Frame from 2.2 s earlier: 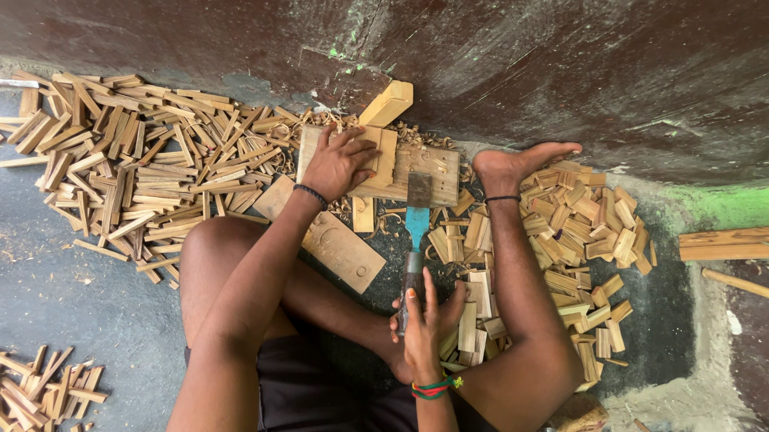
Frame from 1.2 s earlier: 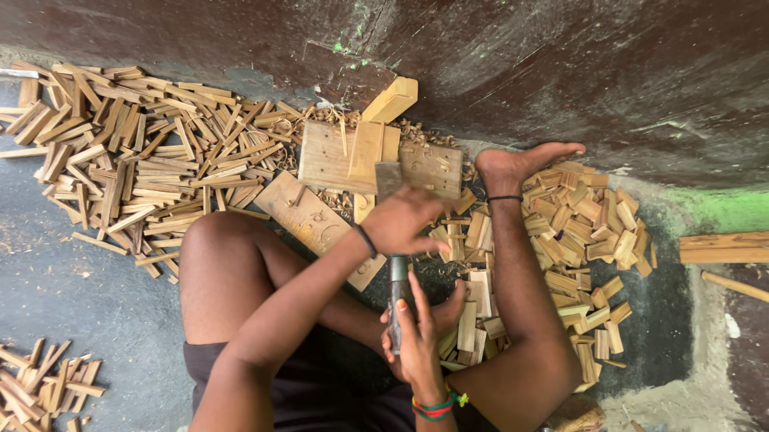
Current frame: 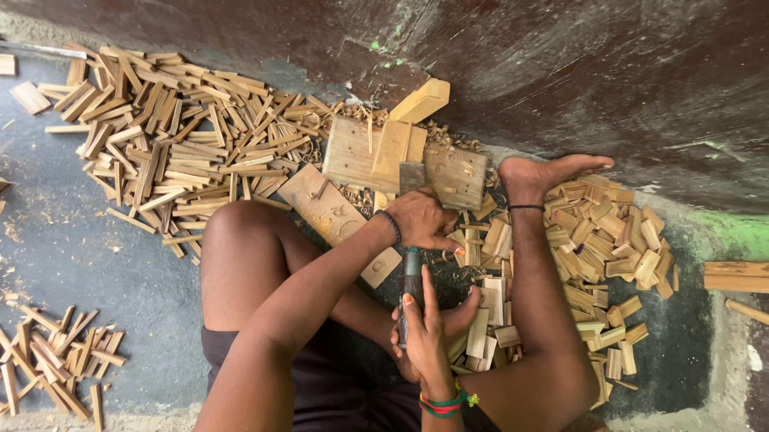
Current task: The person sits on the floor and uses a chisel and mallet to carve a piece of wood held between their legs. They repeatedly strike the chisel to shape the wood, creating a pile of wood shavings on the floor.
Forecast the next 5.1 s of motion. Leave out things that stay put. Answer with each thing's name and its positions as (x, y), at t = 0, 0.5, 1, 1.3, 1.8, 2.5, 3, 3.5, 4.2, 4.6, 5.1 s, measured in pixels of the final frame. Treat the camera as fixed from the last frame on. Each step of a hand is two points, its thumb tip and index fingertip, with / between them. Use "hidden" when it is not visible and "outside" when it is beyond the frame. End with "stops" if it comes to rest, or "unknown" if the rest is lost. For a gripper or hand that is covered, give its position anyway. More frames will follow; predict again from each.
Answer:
wide chisel with teal blade: (412, 250) (407, 246) (410, 223) (406, 214) (444, 214) (448, 239) (437, 243) (420, 246) (406, 244) (407, 240) (412, 228)
left hand: (458, 255)/(436, 232) (449, 254)/(432, 228) (451, 234)/(434, 206) (450, 225)/(432, 195) (426, 197)/(418, 180) (403, 171)/(402, 145) (419, 178)/(402, 138) (458, 240)/(452, 213) (432, 231)/(426, 228) (434, 227)/(428, 224) (440, 216)/(432, 213)
right hand: (406, 300)/(424, 268) (400, 293)/(420, 264) (404, 267)/(422, 240) (401, 252)/(420, 228) (437, 260)/(449, 236) (440, 286)/(454, 264) (435, 293)/(447, 268) (425, 297)/(432, 269) (415, 299)/(421, 271) (465, 288)/(423, 264) (432, 278)/(427, 252)

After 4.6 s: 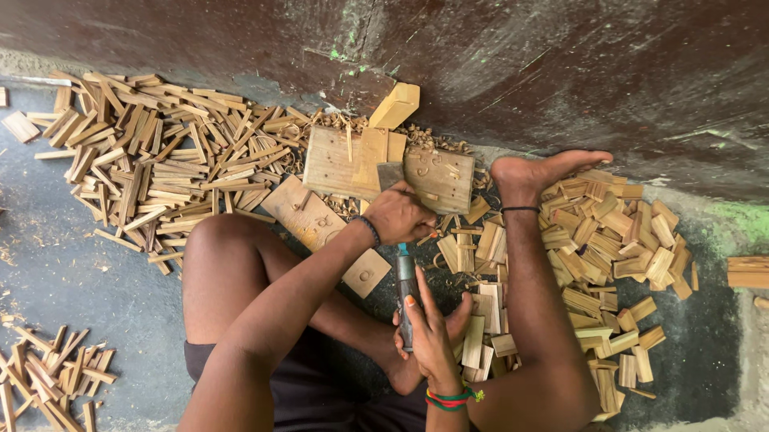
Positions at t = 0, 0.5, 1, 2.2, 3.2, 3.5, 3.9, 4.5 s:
wide chisel with teal blade: (402, 246) (406, 234) (410, 212) (442, 235) (438, 228) (436, 224) (442, 220) (447, 214)
small thin wooden stick: (387, 146) (387, 146) hidden hidden hidden hidden (457, 186) hidden
left hand: (429, 232)/(423, 229) (435, 220)/(427, 218) (429, 195)/(426, 184) (419, 153)/(411, 147) (434, 183)/(417, 169) (438, 173)/(418, 168) (456, 187)/(459, 178) (228, 221)/(222, 209)
right hand: (463, 294)/(421, 270) (427, 285)/(424, 258) (413, 257)/(424, 231) (423, 276)/(441, 259) (417, 270)/(437, 252) (415, 263)/(436, 244) (423, 253)/(444, 233) (428, 247)/(441, 234)

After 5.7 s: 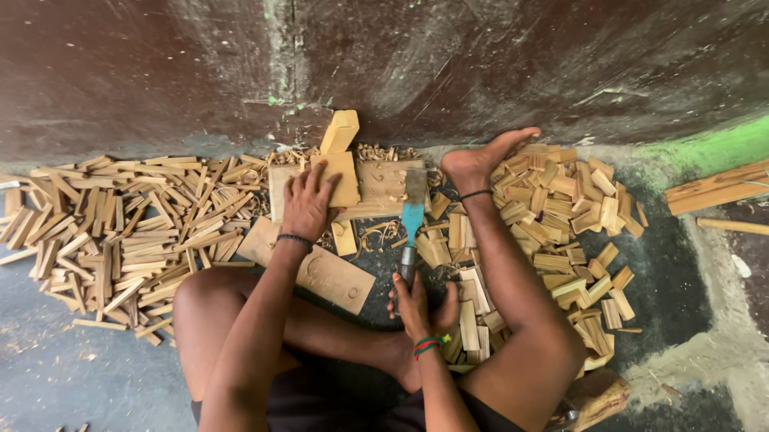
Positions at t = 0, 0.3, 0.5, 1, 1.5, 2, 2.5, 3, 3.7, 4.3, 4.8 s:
wide chisel with teal blade: (411, 238) (409, 235) (405, 230) (400, 227) (398, 224) (398, 225) (399, 226) (393, 227) (393, 227) (393, 231) (377, 243)
left hand: (343, 208)/(339, 169) (361, 211)/(341, 163) (409, 254)/(394, 185) outside outside outside outside/(568, 411) outside outside (403, 266)/(389, 242) (391, 271)/(368, 255)
right hand: (393, 273)/(396, 274) (392, 267)/(394, 270) (386, 260)/(388, 257) (380, 253)/(385, 253) (377, 251)/(384, 249) (376, 251)/(382, 250) (381, 250)/(386, 249) (389, 241)/(394, 241) (369, 257)/(377, 256) (382, 279)/(389, 265) (502, 120)/(495, 120)

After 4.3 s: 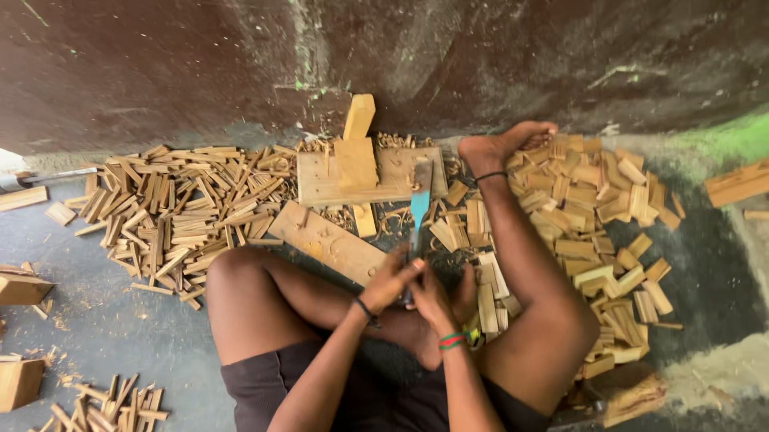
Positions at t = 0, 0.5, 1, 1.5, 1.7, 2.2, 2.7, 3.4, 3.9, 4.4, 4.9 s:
wide chisel with teal blade: (417, 224) (401, 236) (393, 235) (393, 234) (392, 231) (394, 231) (390, 234) (397, 234) (409, 218) (419, 224) (442, 229)
left hand: (426, 256)/(413, 236) (415, 263)/(392, 248) (410, 258)/(386, 240) (406, 258)/(383, 240) (404, 257)/(382, 238) (407, 254)/(385, 236) (406, 255)/(386, 238) (381, 235)/(417, 244) (394, 226)/(413, 222) (443, 287)/(447, 261) (391, 405)/(395, 384)
right hand: (406, 271)/(414, 259) (519, 110)/(514, 114) (539, 104)/(531, 120) (542, 102)/(534, 127) (544, 103)/(534, 130) (560, 109)/(542, 137) (543, 108)/(530, 134) (428, 269)/(430, 257) (396, 258)/(397, 255) (421, 251)/(415, 251) (429, 254)/(428, 256)

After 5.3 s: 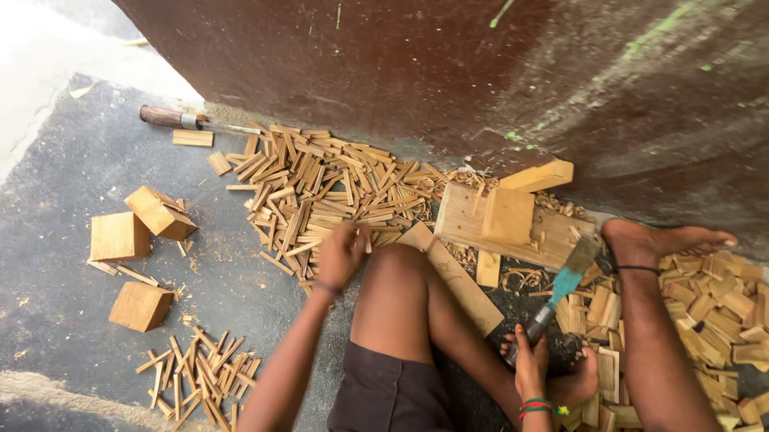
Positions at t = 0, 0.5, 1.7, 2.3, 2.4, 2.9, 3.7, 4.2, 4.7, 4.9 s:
wide chisel with teal blade: (553, 301) (559, 318) (528, 295) (525, 299) (526, 300) (536, 296) (546, 317) (510, 318) stops
small thin wooden stick: hidden hidden (496, 197) (497, 207) (499, 209) (504, 208) (512, 210) stops
left hand: (364, 232)/(359, 224) (359, 171)/(363, 165) (483, 221)/(494, 217) (482, 225)/(499, 215) (483, 228)/(502, 208) (503, 231)/(504, 210) (518, 252)/(507, 200) (550, 329)/(526, 316) stops
right hand: (517, 322)/(521, 324) (521, 338)/(525, 342) (497, 318)/(501, 319) (495, 322)/(500, 324) (496, 323)/(501, 325) (537, 342)/(517, 332) (528, 364)/(553, 345) (514, 366)/(519, 341) stops

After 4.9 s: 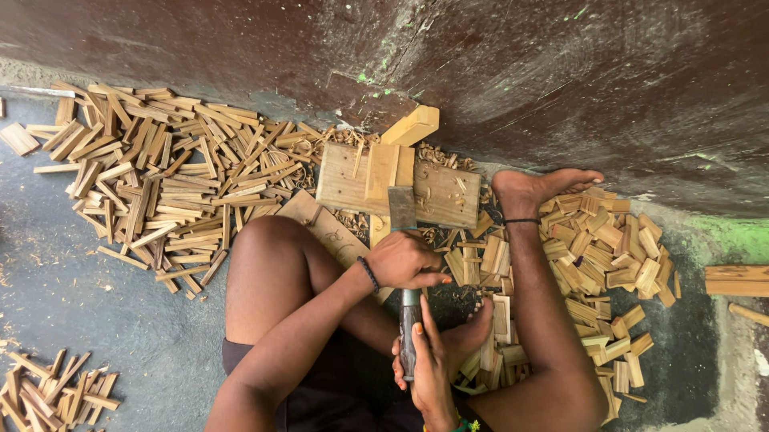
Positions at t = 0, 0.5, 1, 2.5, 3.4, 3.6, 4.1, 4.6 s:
wide chisel with teal blade: (410, 278) (404, 277) (401, 275) (427, 271) (446, 277) (438, 278) (426, 281) (418, 281)
left hand: (445, 282)/(428, 270) (445, 258)/(433, 259) (442, 261)/(428, 256) (469, 267)/(454, 258) (399, 193)/(392, 172) (392, 189)/(381, 172) (387, 186)/(373, 165) (452, 259)/(443, 230)
right hand: (418, 325)/(424, 298) (410, 327)/(418, 301) (400, 327)/(414, 299) (433, 320)/(439, 291) (446, 330)/(457, 305) (439, 333)/(450, 306) (427, 335)/(440, 308) (422, 334)/(431, 307)

